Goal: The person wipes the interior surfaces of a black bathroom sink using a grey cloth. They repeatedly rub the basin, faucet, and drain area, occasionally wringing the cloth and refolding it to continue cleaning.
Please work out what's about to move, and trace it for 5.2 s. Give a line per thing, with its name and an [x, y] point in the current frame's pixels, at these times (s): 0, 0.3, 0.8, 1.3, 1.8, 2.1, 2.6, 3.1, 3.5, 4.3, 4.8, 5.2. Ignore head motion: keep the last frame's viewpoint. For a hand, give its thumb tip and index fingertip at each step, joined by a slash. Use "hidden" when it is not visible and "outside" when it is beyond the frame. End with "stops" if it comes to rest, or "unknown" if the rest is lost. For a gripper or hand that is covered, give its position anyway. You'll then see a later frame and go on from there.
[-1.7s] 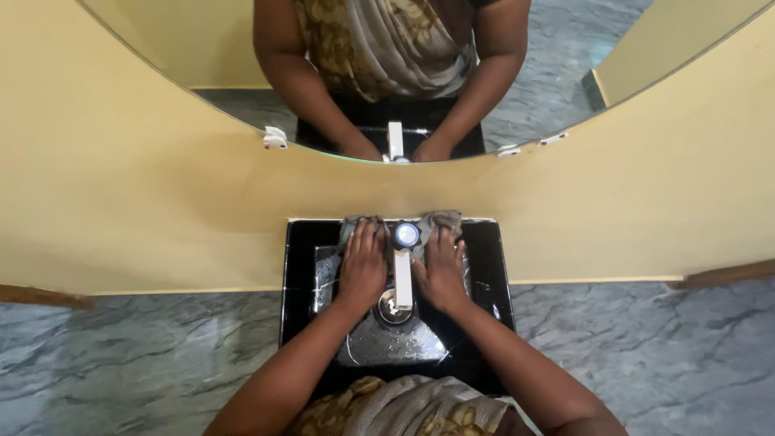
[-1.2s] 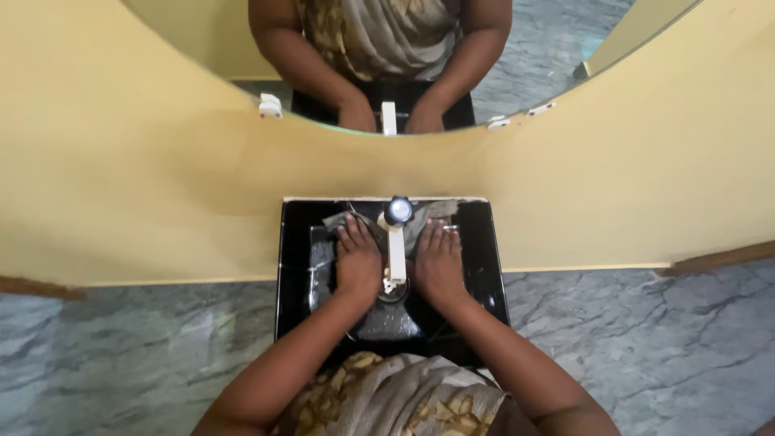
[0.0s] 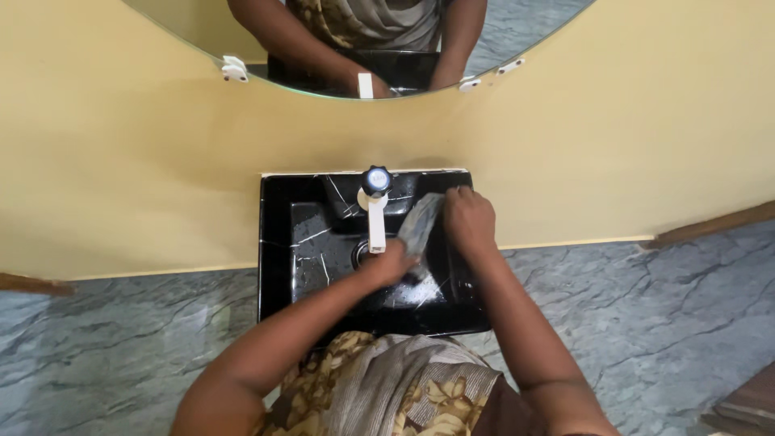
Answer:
grey cloth: [420, 224] [437, 218] [432, 210] [425, 234] [390, 328] [307, 342] [306, 314] [291, 319] [310, 270] [311, 221] [308, 313] [315, 354]
left hand: [420, 263]/[401, 261] [437, 254]/[430, 225] [418, 238]/[417, 211] [416, 284]/[409, 281] [373, 350]/[358, 339] [284, 370]/[279, 342] [245, 311]/[240, 303] [257, 333]/[227, 297] [289, 286]/[287, 245] [291, 230]/[297, 225] [284, 338]/[283, 316] [286, 380]/[265, 345]
right hand: [450, 202]/[452, 203] [443, 192]/[445, 187] [441, 202]/[441, 189] [426, 256]/[422, 245] [414, 332]/[402, 315] [345, 345]/[346, 335] [353, 327]/[353, 297] [318, 330]/[315, 298] [277, 315]/[296, 269] [273, 269]/[299, 220] [300, 386]/[286, 331] [373, 354]/[350, 340]

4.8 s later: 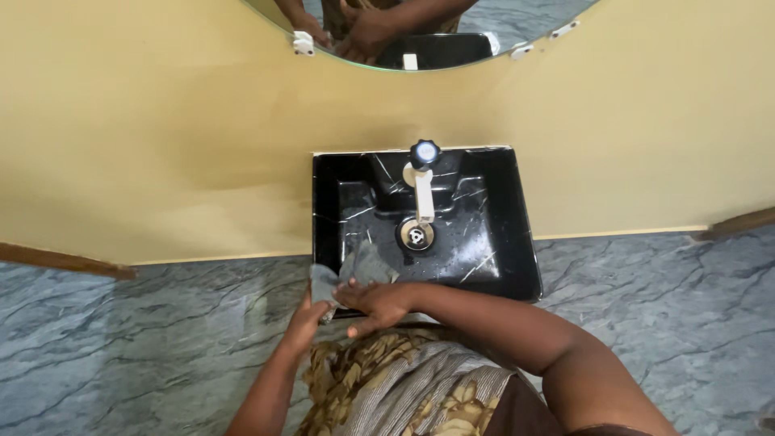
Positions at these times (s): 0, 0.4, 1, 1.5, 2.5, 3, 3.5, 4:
grey cloth: [354, 276] [364, 309] [417, 247] [472, 218] [439, 269] [359, 234] [353, 197] [392, 279]
left hand: [331, 300]/[329, 281] [336, 333]/[316, 300] [405, 281]/[388, 239] [476, 276]/[468, 219] [415, 306]/[424, 280] [353, 261]/[342, 255] [348, 215]/[344, 202] [386, 296]/[350, 307]
right hand: [349, 339]/[333, 292] [420, 310]/[397, 296] [443, 279]/[439, 239] [464, 265]/[478, 213] [444, 324]/[439, 284] [352, 294]/[356, 280] [337, 269]/[347, 225] [422, 301]/[404, 282]

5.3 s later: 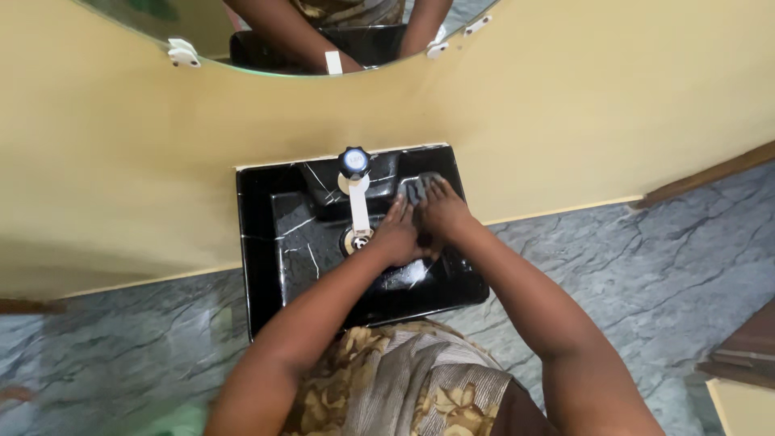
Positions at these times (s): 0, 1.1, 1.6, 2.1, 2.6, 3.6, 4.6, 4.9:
grey cloth: [417, 191] [259, 286] [283, 210] [291, 193] [291, 255] [347, 313] [349, 169] [342, 173]
left hand: [430, 252]/[416, 220] [241, 336]/[222, 280] [277, 220]/[281, 203] [274, 198]/[294, 193] [285, 295]/[275, 259] [272, 325]/[279, 307] [347, 196]/[354, 172] [345, 185]/[328, 169]
right hand: [429, 255]/[425, 201] [303, 320]/[293, 276] [258, 233]/[283, 208] [259, 205]/[282, 191] [283, 312]/[285, 263] [401, 298]/[395, 292] [371, 208]/[372, 179] [368, 203]/[389, 159]

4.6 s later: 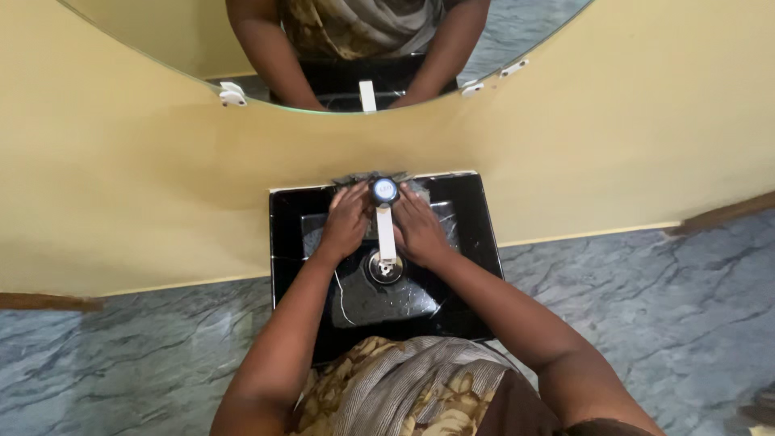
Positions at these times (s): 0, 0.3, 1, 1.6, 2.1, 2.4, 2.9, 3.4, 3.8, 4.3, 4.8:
grey cloth: [369, 188] [363, 191] [355, 215] [376, 201] [360, 208] [363, 222] [347, 243] [313, 210] [310, 208] [390, 311] [435, 288]
left hand: [366, 213]/[374, 190] [365, 203]/[350, 186] [359, 220]/[330, 208] [372, 209]/[362, 186] [364, 223]/[321, 198] [361, 235]/[341, 239] [327, 230]/[326, 231] [318, 220]/[314, 202] [317, 221]/[305, 208] [376, 318]/[372, 304] [412, 298]/[405, 281]
right hand: [389, 226]/[391, 199] [386, 221]/[408, 180] [387, 233]/[397, 196] [393, 232]/[427, 186] [390, 241]/[415, 188] [394, 255]/[414, 208] [379, 279]/[380, 260] [365, 294]/[353, 268] [372, 295]/[366, 271] [394, 315]/[379, 285] [449, 303]/[432, 263]

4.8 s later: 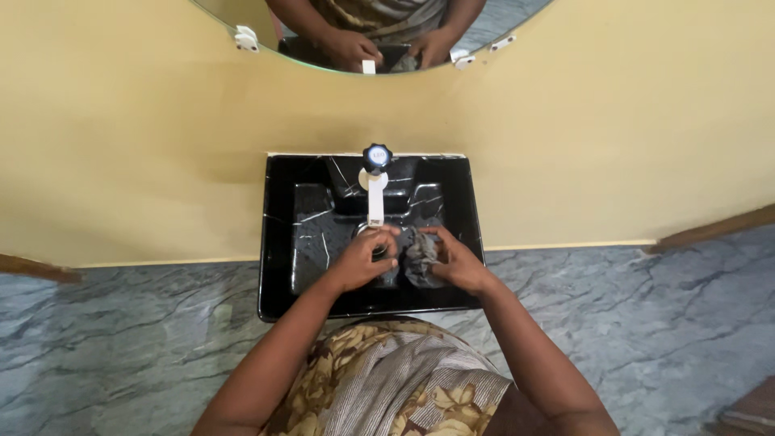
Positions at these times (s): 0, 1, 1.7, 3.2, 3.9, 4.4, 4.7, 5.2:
grey cloth: [419, 256] [405, 215] [372, 291] [327, 211] [413, 255] [373, 291] [355, 271] [356, 268]
left hand: [396, 263]/[390, 246] [384, 277]/[388, 254] [337, 294]/[339, 296] [309, 235]/[314, 210] [403, 296]/[381, 301] [353, 285]/[356, 278] [324, 273]/[331, 258] [313, 260]/[306, 250]
right hand: [431, 271]/[418, 232] [397, 226]/[423, 189] [393, 306]/[401, 266] [298, 247]/[310, 209] [409, 297]/[398, 275] [393, 316]/[374, 274] [395, 277]/[382, 257] [411, 250]/[393, 239]

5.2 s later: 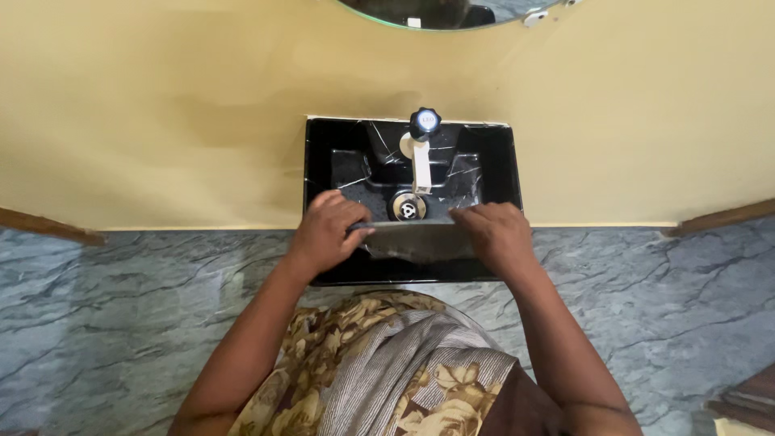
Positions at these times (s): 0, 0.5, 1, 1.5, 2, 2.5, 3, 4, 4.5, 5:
grey cloth: [414, 239] [410, 273] [422, 258] [474, 246] [482, 170] [488, 205] [483, 254] [313, 249] [345, 207] [336, 154]
left hand: [369, 229]/[363, 219] [359, 320]/[361, 301] [389, 291]/[403, 255] [488, 297]/[482, 258] [506, 201]/[483, 159] [520, 219]/[491, 189] [472, 307]/[484, 263] [285, 299]/[304, 251] [343, 224]/[337, 200] [327, 154]/[330, 146]
right hand: [471, 223]/[453, 211] [482, 304]/[477, 279] [417, 291]/[412, 261] [496, 262]/[492, 237] [500, 172]/[517, 139] [510, 186]/[517, 162] [490, 268]/[516, 239] [339, 285]/[344, 241] [322, 232]/[349, 206] [304, 170]/[320, 153]

